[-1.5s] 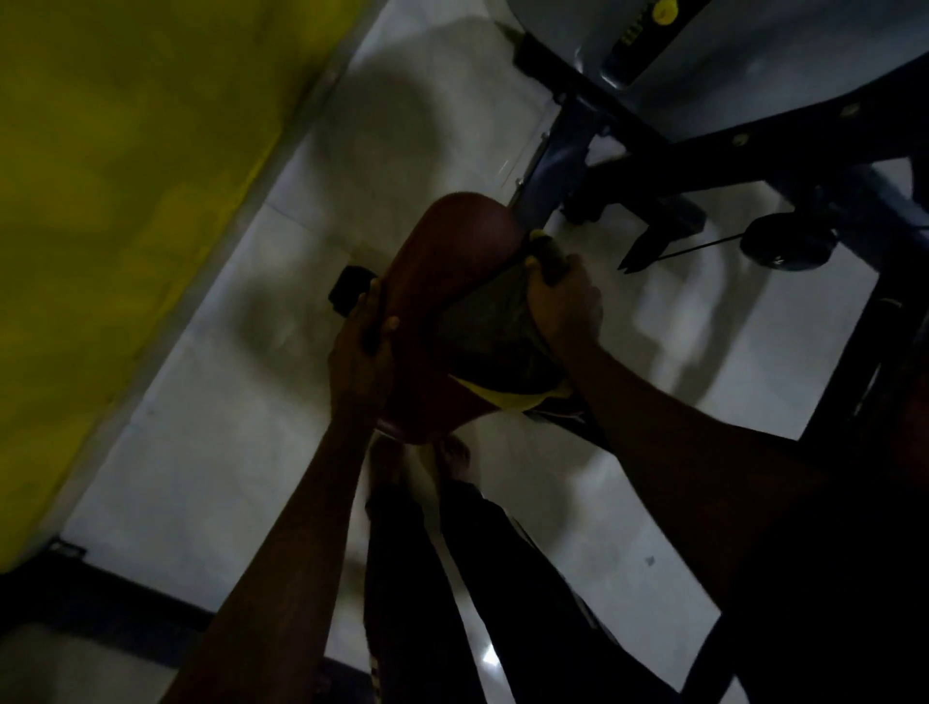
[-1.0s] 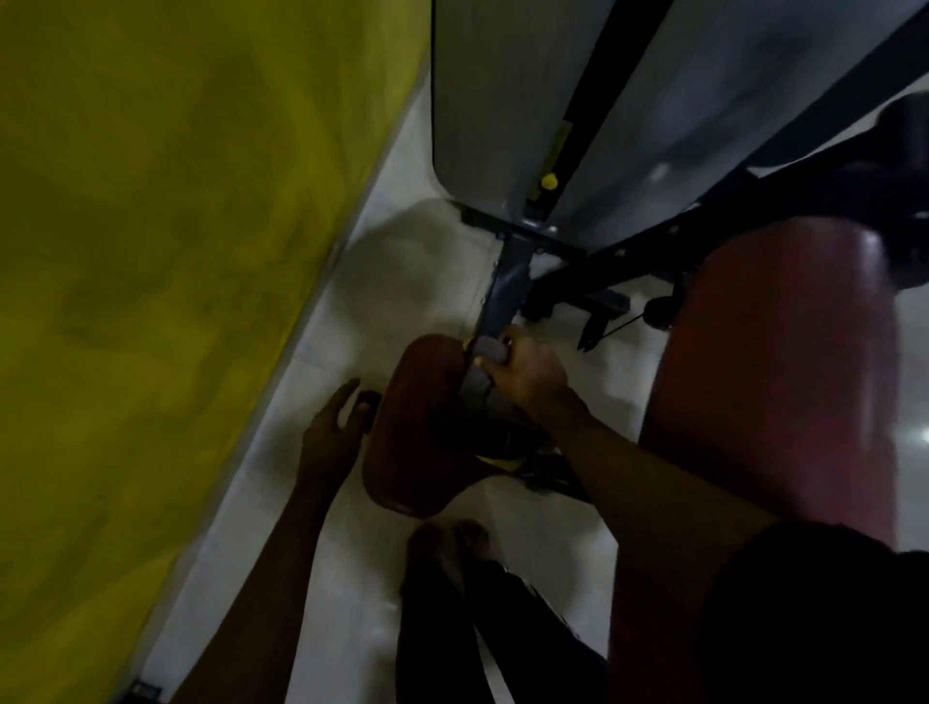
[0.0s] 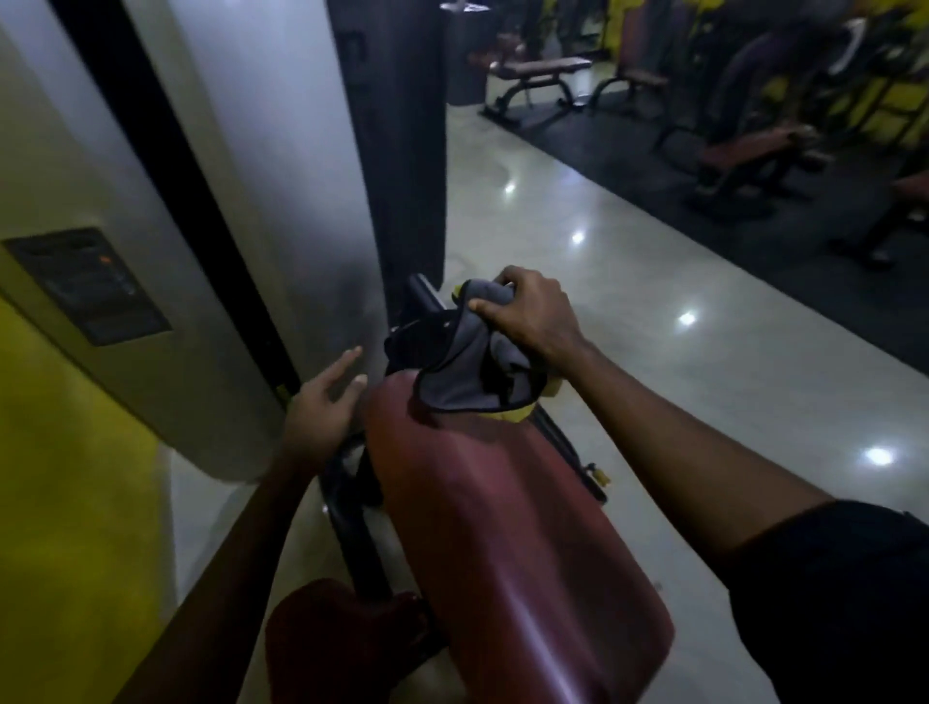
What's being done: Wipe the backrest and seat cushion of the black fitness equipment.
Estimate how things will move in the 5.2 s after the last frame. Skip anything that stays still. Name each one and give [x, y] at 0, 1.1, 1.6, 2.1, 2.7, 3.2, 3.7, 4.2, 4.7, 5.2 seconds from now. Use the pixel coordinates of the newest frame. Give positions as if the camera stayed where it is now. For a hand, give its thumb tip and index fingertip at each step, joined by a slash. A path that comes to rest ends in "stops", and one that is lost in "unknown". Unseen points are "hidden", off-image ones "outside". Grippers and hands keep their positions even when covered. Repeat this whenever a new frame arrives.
grey and yellow cloth: [479, 357] outside outside outside outside hidden hidden hidden hidden hidden
left hand: [375, 375]/[371, 347] [776, 151]/[778, 121] outside outside outside outside unknown
right hand: [483, 300]/[505, 298] outside outside outside outside unknown

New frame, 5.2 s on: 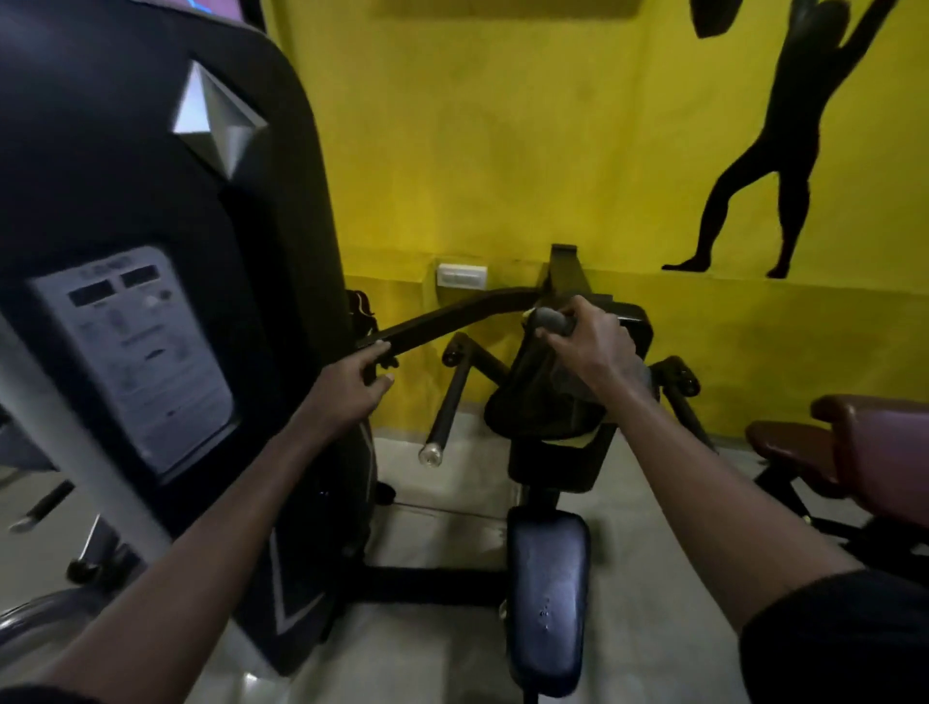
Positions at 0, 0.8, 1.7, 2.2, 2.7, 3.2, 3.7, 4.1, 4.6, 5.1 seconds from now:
grey and yellow cloth: [552, 377] [623, 341] [567, 326] [557, 332] [565, 355] [608, 336] [615, 364] [603, 400] [600, 400] [582, 374]
left hand: [399, 376]/[394, 340] [535, 323]/[536, 301] [525, 261]/[541, 300] [516, 257]/[542, 296] [531, 286]/[546, 301] [558, 310]/[571, 298] [570, 321]/[569, 295] [564, 323]/[551, 289] [559, 328]/[552, 298] [546, 328]/[545, 300]
right hand: [541, 329]/[570, 323] [607, 310]/[620, 305] [545, 330]/[568, 307] [525, 338]/[554, 312] [553, 360]/[572, 341] [613, 334]/[634, 319] [634, 350]/[647, 345] [625, 382]/[639, 385] [602, 383]/[627, 384] [563, 383]/[598, 345]

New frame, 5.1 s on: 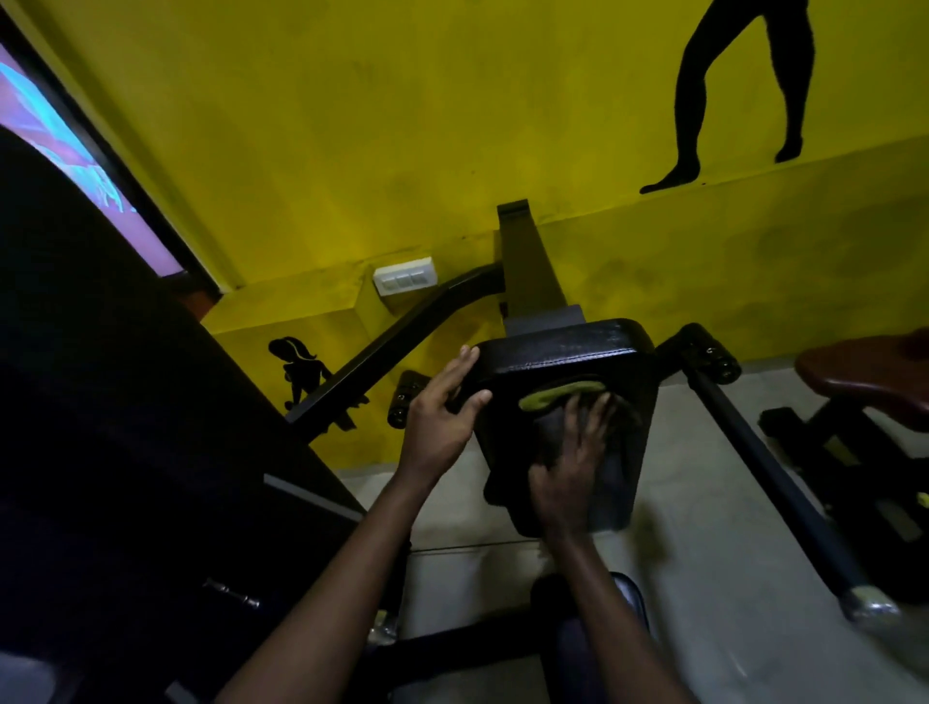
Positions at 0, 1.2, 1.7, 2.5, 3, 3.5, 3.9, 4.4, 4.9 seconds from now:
grey and yellow cloth: [563, 443] hidden [563, 505] [568, 522] [549, 526] [531, 529] [571, 512] [614, 448] [630, 427]

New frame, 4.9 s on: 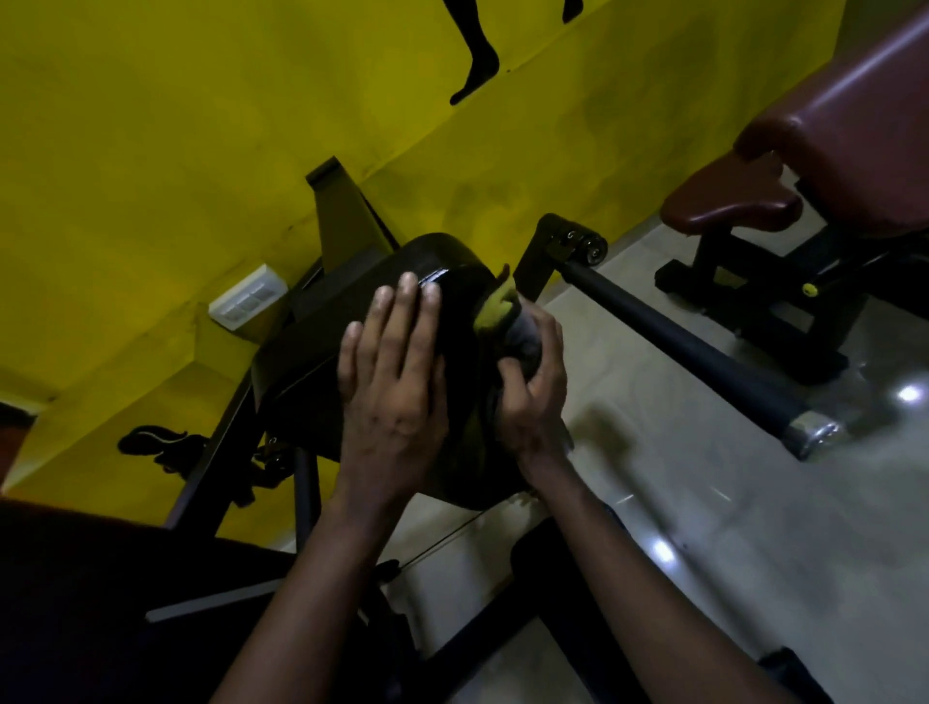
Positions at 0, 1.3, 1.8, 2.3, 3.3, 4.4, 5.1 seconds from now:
grey and yellow cloth: [501, 363] [546, 469] [538, 489] [512, 526] [608, 554] [619, 600] [583, 568]
left hand: [441, 353]/[430, 288] [504, 446]/[535, 405] [502, 456]/[533, 409] [502, 457]/[528, 411] [555, 617]/[524, 589] outside/[569, 662] outside/[591, 695]
right hand: [505, 360]/[516, 305] [560, 442]/[561, 429] [561, 448]/[550, 452] [537, 480]/[518, 481] [570, 561]/[582, 511] [598, 615]/[586, 551] [562, 584]/[544, 543]

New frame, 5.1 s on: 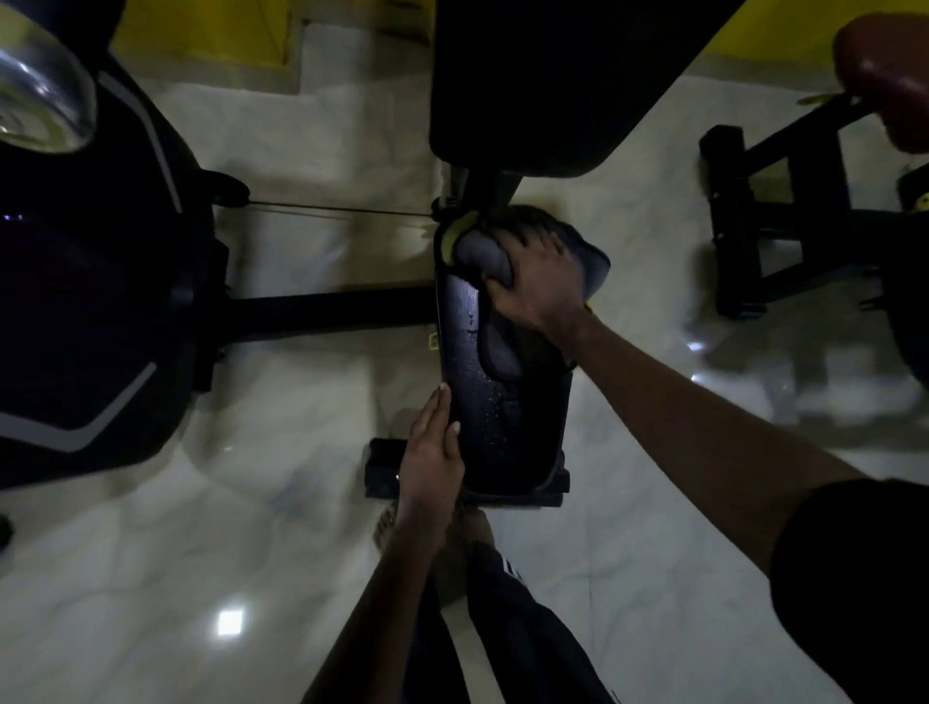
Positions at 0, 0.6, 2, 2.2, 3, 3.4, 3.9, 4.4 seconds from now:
grey and yellow cloth: [520, 283] [494, 278] [550, 383] [554, 364] [541, 362] [492, 326] [489, 379] [498, 444]
left hand: [451, 422]/[443, 387] [461, 406]/[441, 370] [479, 370]/[452, 334] [478, 370]/[451, 334] [457, 459]/[440, 425] [398, 454]/[435, 441] [359, 460]/[426, 442] [354, 418]/[429, 416]
right hand: [489, 282]/[494, 234] [450, 264]/[449, 217] [551, 342]/[586, 315] [559, 317]/[587, 305] [500, 375]/[492, 325] [451, 339]/[438, 292] [441, 404]/[436, 363] [469, 500]/[450, 460]

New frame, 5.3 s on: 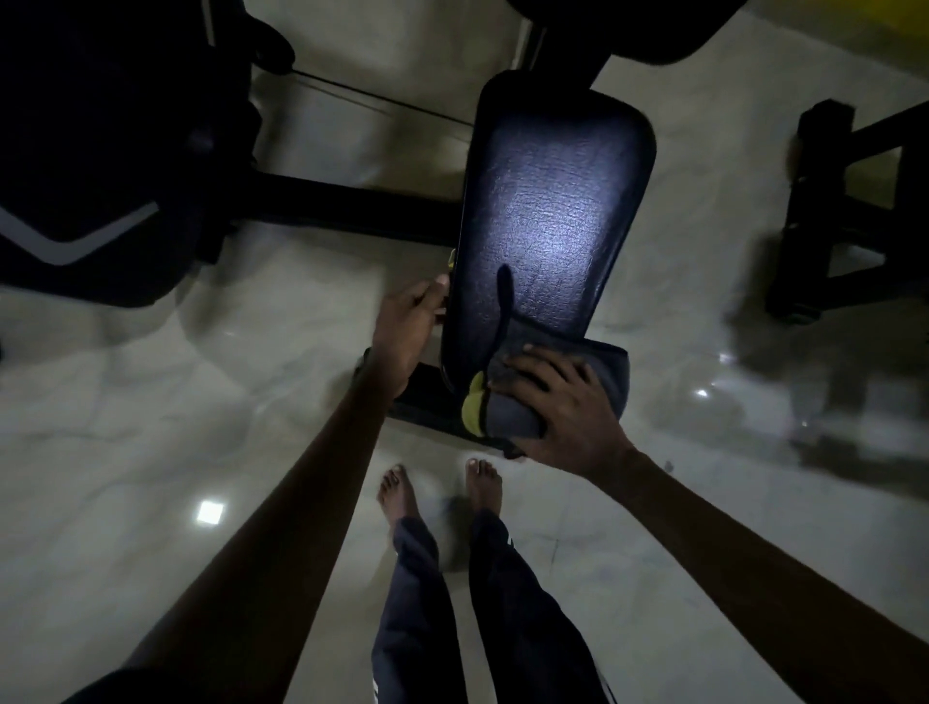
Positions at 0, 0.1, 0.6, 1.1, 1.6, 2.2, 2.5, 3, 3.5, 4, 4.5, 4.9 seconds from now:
grey and yellow cloth: [544, 385] [548, 378] [543, 358] [536, 414] [524, 421] [499, 437] [465, 430] [465, 409] [466, 368] [486, 265] [471, 280] [474, 268]
left hand: [445, 283]/[458, 287] [453, 290]/[457, 289] [463, 290]/[455, 280] [467, 289]/[464, 282] [439, 346]/[447, 338] [396, 329]/[442, 345] [363, 320]/[440, 341] [344, 358]/[395, 372] [425, 390]/[439, 383] [434, 380]/[443, 368] [453, 365]/[445, 340] [460, 361]/[454, 333]
right hand: [508, 422]/[498, 377] [516, 398]/[511, 349] [551, 348]/[587, 289] [559, 386]/[578, 345] [545, 400]/[570, 391] [500, 439]/[520, 415] [467, 431]/[473, 406] [451, 401]/[415, 368] [421, 388]/[423, 353] [456, 260]/[427, 237] [428, 299]/[405, 246] [421, 294]/[412, 264]

